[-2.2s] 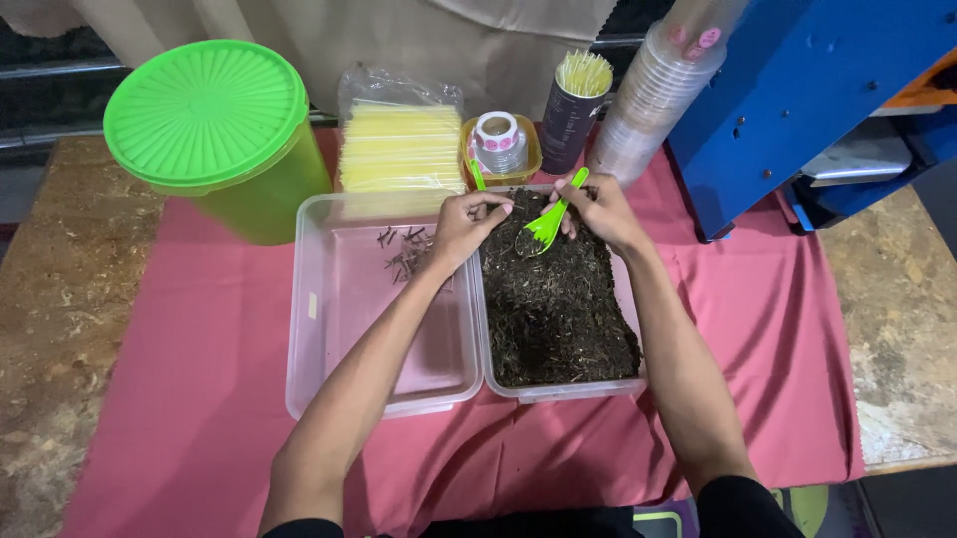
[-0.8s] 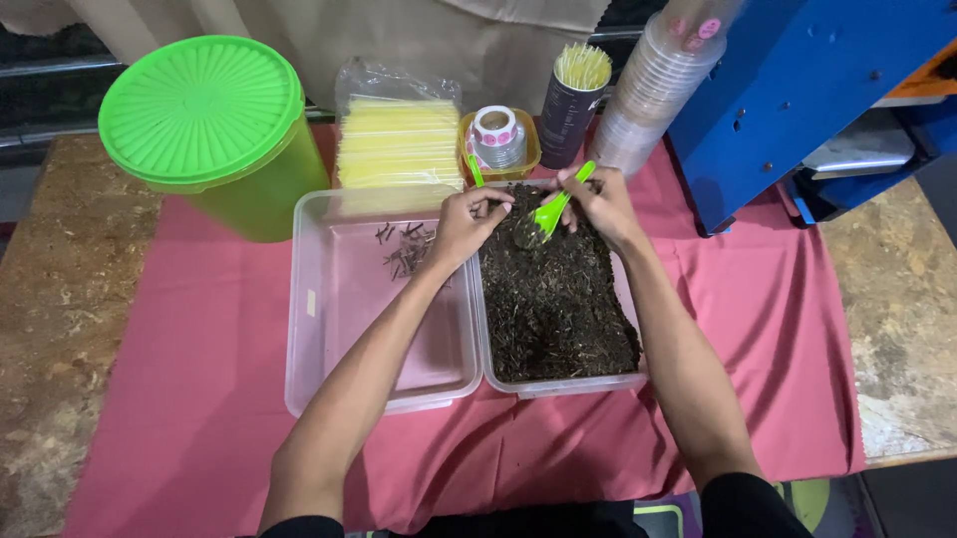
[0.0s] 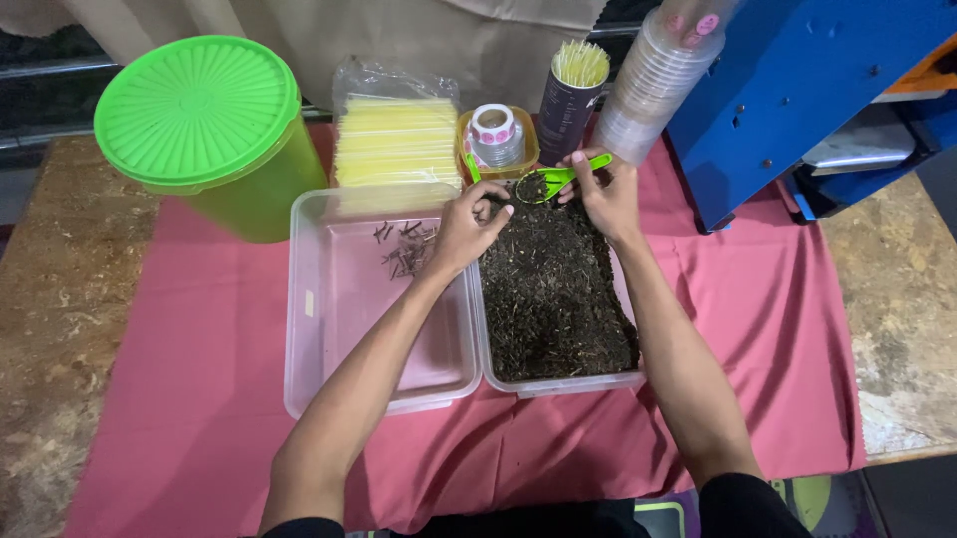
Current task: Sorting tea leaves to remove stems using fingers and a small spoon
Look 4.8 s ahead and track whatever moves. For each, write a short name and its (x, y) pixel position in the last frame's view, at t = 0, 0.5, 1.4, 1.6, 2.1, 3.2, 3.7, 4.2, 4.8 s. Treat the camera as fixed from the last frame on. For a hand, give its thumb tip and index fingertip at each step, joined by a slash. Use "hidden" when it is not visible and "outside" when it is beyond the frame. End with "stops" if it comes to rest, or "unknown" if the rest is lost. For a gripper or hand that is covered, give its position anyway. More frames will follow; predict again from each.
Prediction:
small green plastic spoon: (561, 178) (549, 176) (544, 193) (542, 200) (551, 201) (556, 191) (557, 192) (580, 208) (556, 211)
right hand: (580, 151)/(570, 157) (556, 163)/(547, 164) (549, 171)/(539, 162) (543, 176)/(534, 168) (563, 169)/(550, 168) (575, 158)/(561, 158) (573, 161)/(561, 154) (584, 161)/(583, 160) (562, 180)/(549, 180)

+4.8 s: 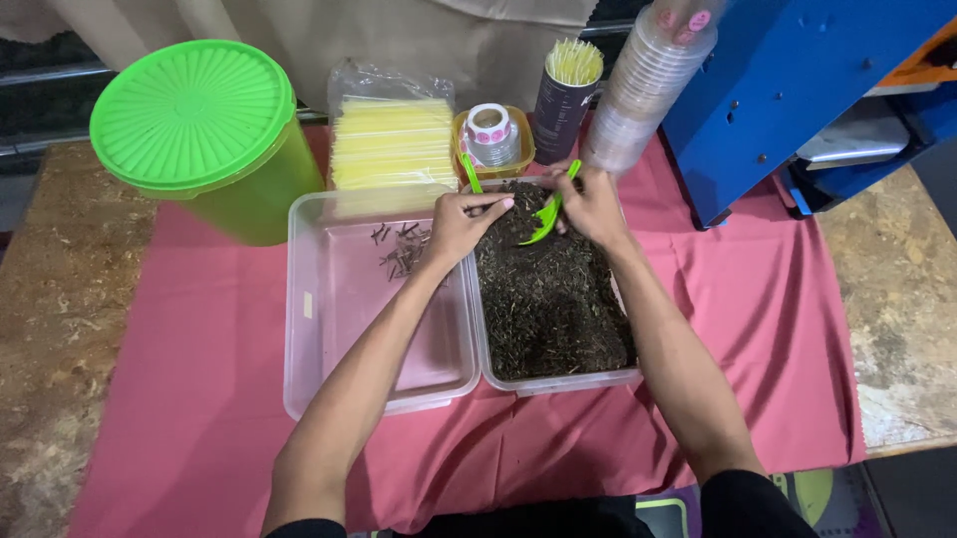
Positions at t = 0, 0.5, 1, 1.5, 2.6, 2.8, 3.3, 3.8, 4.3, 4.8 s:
small green plastic spoon: (552, 209) (559, 181) (551, 181) (554, 187) (550, 193) stops
left hand: (509, 211)/(510, 198) (510, 225)/(518, 219) (505, 207)/(504, 198) (501, 208)/(507, 192) (506, 219)/(506, 206) (509, 222)/(511, 211) (514, 226)/(515, 209) stops
right hand: (557, 179)/(544, 178) (557, 170)/(545, 154) (548, 168)/(541, 156) (558, 168)/(548, 157) (564, 164)/(551, 158) (559, 164)/(548, 159) (557, 165)/(546, 159) stops

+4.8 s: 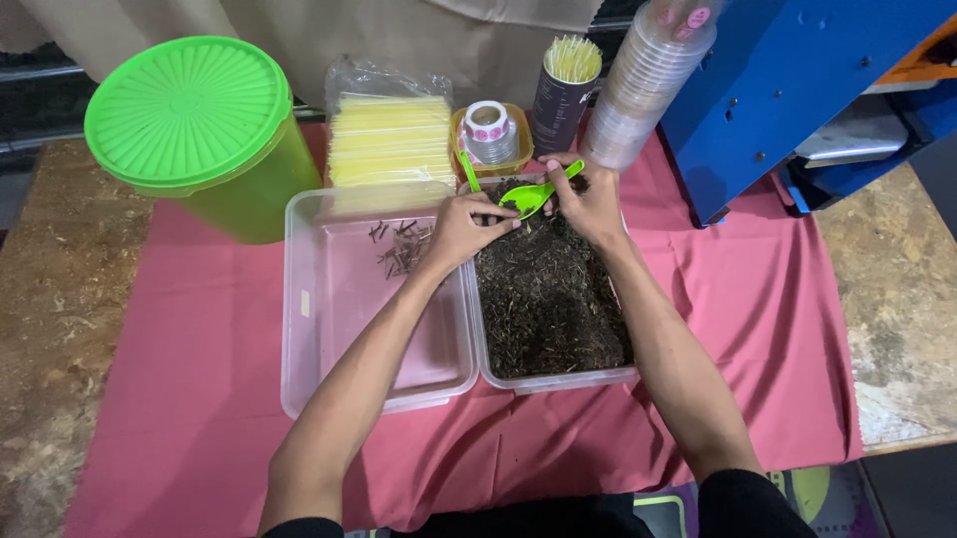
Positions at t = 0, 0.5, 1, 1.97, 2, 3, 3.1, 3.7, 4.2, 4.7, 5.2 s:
small green plastic spoon: (541, 193) (544, 190) (554, 181) (535, 184) (533, 185) (522, 195) (522, 196) (506, 199) (494, 211) (519, 204) (552, 166)
left hand: (512, 226)/(514, 211) (506, 219)/(509, 210) (505, 213)/(505, 209) (504, 205)/(504, 200) (503, 206)/(503, 202) (384, 255)/(388, 254) (396, 252)/(398, 252) (444, 236)/(448, 237) (450, 224)/(450, 231) (449, 220)/(448, 230) (472, 198)/(470, 199)
right hand: (549, 164)/(538, 157) (557, 161)/(545, 153) (565, 160)/(558, 149) (539, 167)/(530, 161) (539, 167)/(529, 160) (532, 174)/(522, 169) (530, 173)/(520, 167) (512, 195)/(503, 187) (499, 216)/(483, 207) (524, 200)/(514, 187) (555, 158)/(556, 145)

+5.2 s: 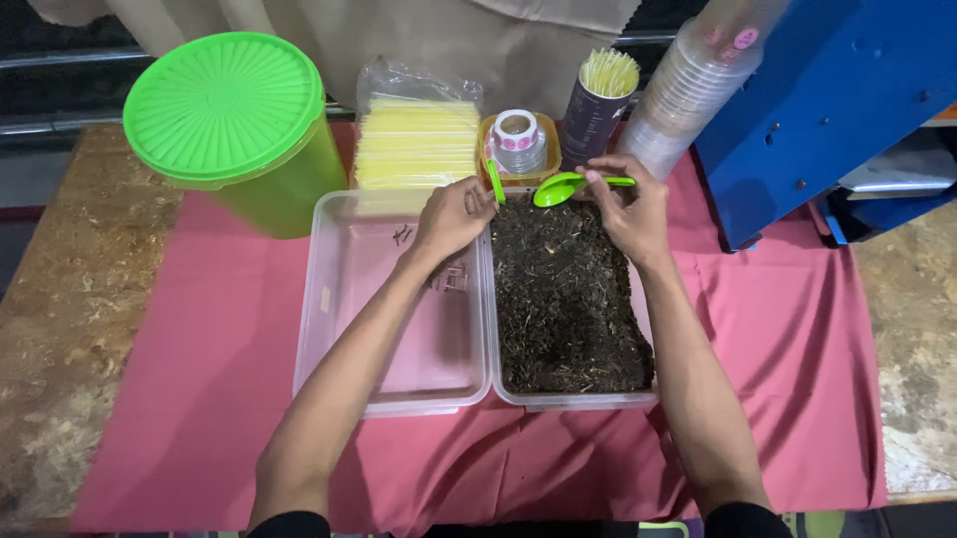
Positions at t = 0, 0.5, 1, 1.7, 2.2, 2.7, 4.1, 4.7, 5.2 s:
small green plastic spoon: (576, 182) (573, 188) (589, 189) (594, 190) (616, 187) (596, 192) (573, 198) (600, 194) (601, 195)
left hand: (492, 208)/(490, 209) (493, 218)/(491, 205) (516, 210)/(518, 207) (510, 209)/(517, 209) (512, 215)/(520, 213) (512, 215)/(521, 215) (540, 235)/(548, 223) (530, 224)/(539, 222) (531, 230)/(545, 227)
right hand: (580, 175)/(582, 161) (581, 175)/(582, 165) (601, 161)/(595, 148) (605, 169)/(602, 150) (625, 171)/(619, 150) (583, 185)/(578, 175) (569, 201)/(568, 190) (601, 182)/(598, 174) (594, 177)/(592, 172)

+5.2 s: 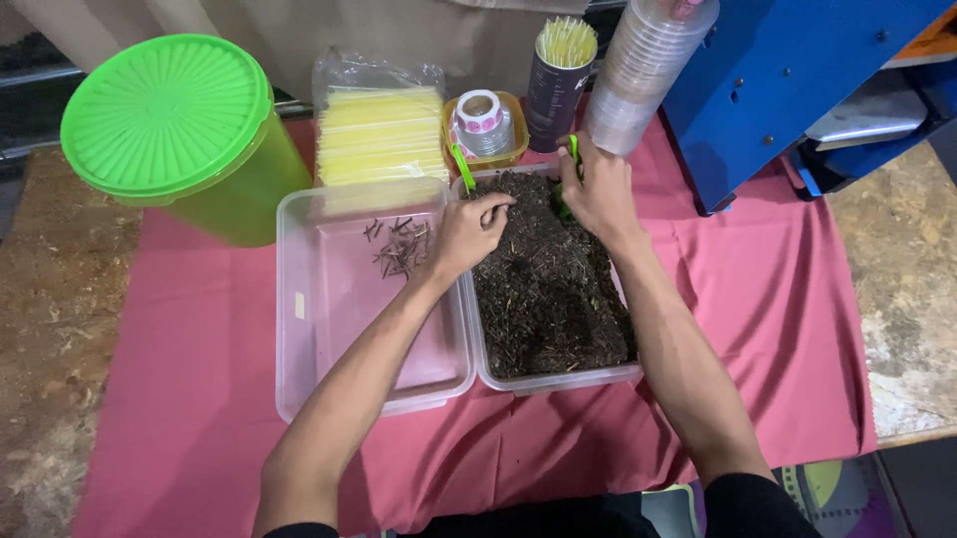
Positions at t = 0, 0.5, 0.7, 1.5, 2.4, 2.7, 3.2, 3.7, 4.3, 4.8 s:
small green plastic spoon: (570, 172) (566, 169) (580, 168) (559, 202) (561, 203) (547, 204) (548, 177) (517, 178) (564, 196) (546, 207)
left hand: (502, 214)/(515, 210) (496, 208)/(506, 201) (494, 199)/(504, 188) (497, 204)/(509, 192) (495, 202)/(507, 194) (495, 205)/(507, 194) (492, 196)/(502, 168) (492, 195)/(500, 168) (493, 198)/(506, 190) (492, 201)/(506, 193)
right hand: (560, 154)/(558, 149) (567, 147)/(562, 135) (584, 133)/(580, 118) (559, 159)/(550, 161) (550, 161)/(548, 157) (546, 168)/(537, 167) (559, 146)/(549, 132) (524, 170)/(512, 160) (554, 155)/(560, 150) (541, 172)/(529, 174)

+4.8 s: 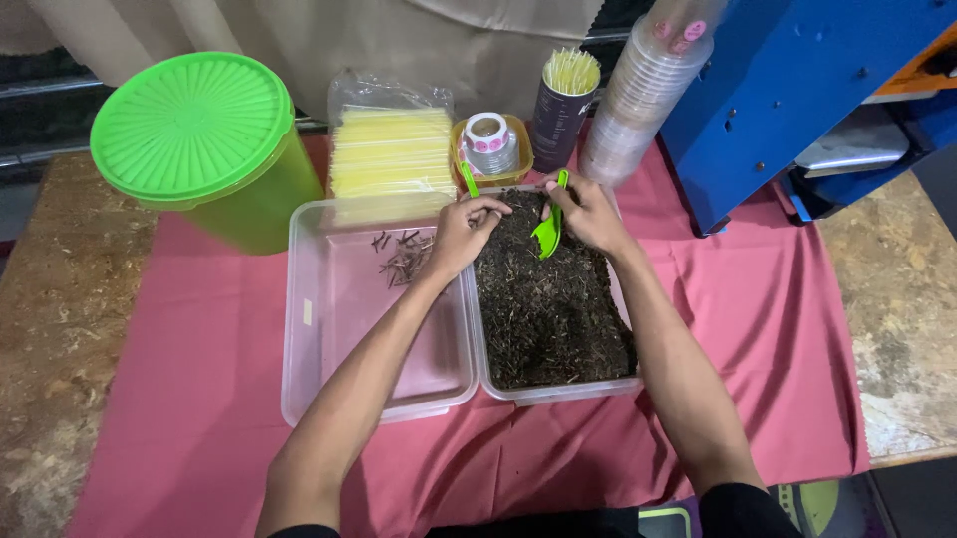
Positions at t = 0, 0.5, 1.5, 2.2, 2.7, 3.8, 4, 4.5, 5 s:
small green plastic spoon: (552, 223) (555, 201) (522, 185) (539, 174) (530, 180) (570, 179) (560, 178) (533, 187) (541, 181)
left hand: (500, 215)/(514, 209) (494, 208)/(501, 184) (493, 211)/(499, 188) (493, 210)/(497, 197) stops
right hand: (547, 189)/(536, 191) (568, 167)/(552, 161) (531, 191)/(519, 181) (559, 169)/(539, 170) (543, 183)/(529, 176) (590, 152)/(580, 170) (570, 163)/(560, 167) (542, 182)/(538, 188) (555, 176)/(543, 183)

